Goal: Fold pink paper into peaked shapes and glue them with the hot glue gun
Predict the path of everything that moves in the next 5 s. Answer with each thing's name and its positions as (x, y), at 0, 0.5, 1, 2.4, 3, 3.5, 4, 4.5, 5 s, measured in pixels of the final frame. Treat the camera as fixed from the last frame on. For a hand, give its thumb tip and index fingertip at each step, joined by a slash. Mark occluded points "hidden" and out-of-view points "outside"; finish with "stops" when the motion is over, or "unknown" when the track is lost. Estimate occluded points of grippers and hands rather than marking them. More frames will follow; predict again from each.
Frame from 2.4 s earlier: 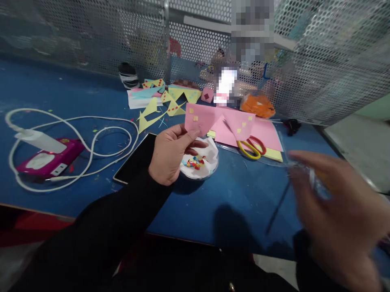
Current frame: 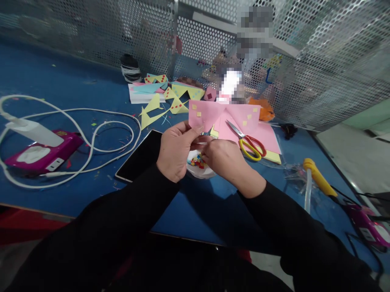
pink paper cutout with yellow squares: (223, 116) (223, 117) (223, 116) (224, 117) (223, 115) (238, 115) (225, 116) (241, 139) (249, 142)
tiny yellow paper square: hidden hidden hidden hidden (217, 149) (236, 145) (214, 147) (231, 147) (250, 146)
left hand: (207, 127)/(204, 126) (208, 128)/(204, 128) (208, 128)/(204, 128) (207, 128)/(204, 128) (208, 126)/(203, 126) (224, 124)/(213, 123) (210, 126)/(204, 127) (233, 147)/(226, 149) (237, 150)/(225, 146)
right hand: (208, 152)/(206, 157) (205, 152)/(203, 155) (206, 152)/(204, 155) (203, 151)/(200, 155) (218, 149)/(214, 151) (237, 146)/(235, 148) (214, 148)/(214, 149) (260, 141)/(254, 145) (255, 145)/(250, 148)

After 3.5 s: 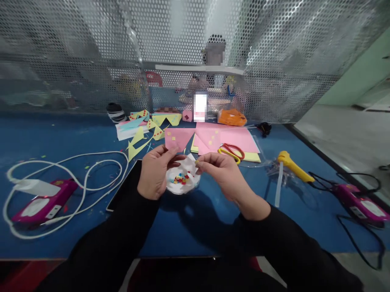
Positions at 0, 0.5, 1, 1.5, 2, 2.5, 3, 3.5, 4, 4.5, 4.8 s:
pink paper cutout with yellow squares: (194, 138) (185, 141) (198, 157) (208, 156) (205, 156) (196, 156) (197, 155) (197, 155) (197, 156) (206, 159) (203, 160)
tiny yellow paper square: (196, 162) (184, 166) (197, 163) (211, 159) (208, 159) (197, 168) (199, 168) (199, 167) (200, 167) (208, 161) (205, 164)
left hand: (183, 148)/(177, 148) (175, 151)/(172, 152) (194, 164)/(192, 167) (198, 166)/(189, 164) (199, 169)/(200, 170) (200, 170)/(199, 169) (200, 169)/(199, 170) (201, 169)/(200, 171) (202, 171)/(201, 171) (201, 171)/(197, 178) (201, 167)/(196, 168)
right hand: (196, 164)/(197, 164) (185, 167)/(185, 168) (211, 156)/(208, 160) (214, 158)/(213, 160) (211, 159)/(208, 161) (202, 167)/(197, 168) (205, 165)/(199, 164) (204, 166)/(201, 167) (206, 165)/(203, 167) (211, 161)/(210, 163) (210, 163)/(207, 165)

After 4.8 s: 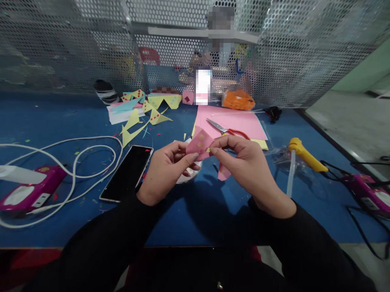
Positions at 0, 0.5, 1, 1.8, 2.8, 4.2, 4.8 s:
pink paper cutout with yellow squares: (206, 145) (204, 145) (204, 144) (204, 145) (204, 153) (205, 152) (219, 137)
tiny yellow paper square: (208, 150) (202, 154) (199, 154) (200, 154) hidden (192, 147) (210, 138)
left hand: (203, 154)/(197, 155) (201, 152)/(202, 159) (201, 154)/(202, 160) (204, 157)/(202, 163) (203, 157)/(202, 162) (204, 153)/(199, 161) (189, 146)/(189, 154)
right hand: (214, 149)/(211, 152) (209, 153)/(205, 155) (206, 154)/(204, 157) (205, 154)/(204, 158) (213, 151)/(209, 141) (213, 148)/(211, 141) (232, 134)/(231, 126)

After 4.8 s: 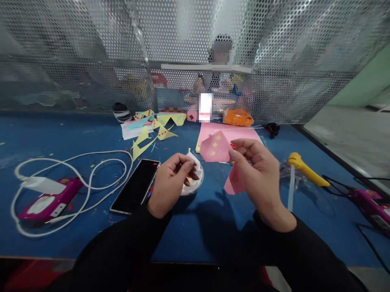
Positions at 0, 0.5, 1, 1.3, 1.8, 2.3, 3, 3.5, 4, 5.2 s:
pink paper cutout with yellow squares: (222, 152) (220, 154) (220, 155) (210, 163) (207, 154) (226, 173) (159, 132) (170, 125) (178, 120) (174, 121)
left hand: (196, 160)/(195, 168) (198, 165)/(196, 169) (194, 158)/(193, 170) (203, 165)/(199, 174) (188, 151)/(187, 161) (207, 167)/(212, 162) (157, 122)/(155, 121) unknown
right hand: (232, 150)/(232, 143) (229, 153)/(228, 146) (228, 154)/(227, 147) (217, 158)/(217, 153) (225, 157)/(221, 157) (225, 162)/(218, 156) (221, 183)/(218, 179) (215, 184)/(213, 183) (212, 187)/(210, 189) (228, 189)/(226, 186)

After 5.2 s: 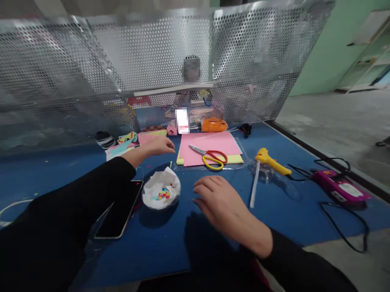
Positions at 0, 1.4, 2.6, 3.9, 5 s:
red and yellow scissors: (208, 157) (221, 142) (232, 165) (200, 198) (209, 182)
plain folded pink paper with peaks: (198, 152) (187, 151) (202, 173) (166, 223) (172, 211)
white bowl of colorful bits: (161, 191) (161, 191) (163, 191) (148, 186) (148, 186)
left hand: (174, 152)/(173, 148) (181, 144)/(178, 142) (168, 211)/(171, 200) (160, 204)/(159, 200) (142, 199)/(151, 196)
right hand: (196, 197)/(196, 195) (221, 147)/(221, 140) (211, 172)/(219, 161) (188, 214)/(189, 192) (194, 197)/(197, 178)

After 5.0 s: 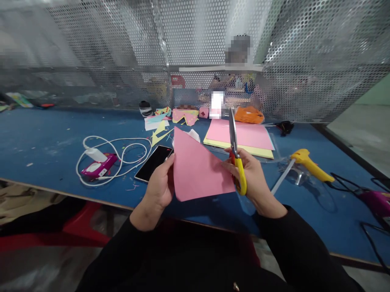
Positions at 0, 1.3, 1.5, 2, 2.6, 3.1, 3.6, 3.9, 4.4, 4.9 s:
red and yellow scissors: (236, 157) (239, 163) (235, 165) (237, 167) (279, 154) (265, 162) (283, 155) (279, 146) (244, 164) (272, 160)
plain folded pink paper with peaks: (198, 170) (208, 160) (214, 156) (216, 164) (204, 176) (202, 183) (187, 161) (210, 169) (189, 201) (197, 175)
left hand: (177, 154)/(182, 155) (221, 170)/(215, 168) (222, 171)/(217, 170) (219, 179)/(214, 173) (164, 164)/(159, 158) (168, 156)/(167, 152) (195, 146)/(194, 150) (219, 160)/(213, 168) (219, 169)/(210, 167) (197, 168)/(194, 155)
right hand: (220, 165)/(225, 152) (214, 173)/(229, 155) (211, 172)/(227, 158) (219, 171)/(229, 162) (255, 161)/(267, 150) (257, 169)/(262, 155) (259, 162)/(280, 146) (244, 163)/(263, 139) (223, 177)/(233, 158) (249, 165)/(261, 152)

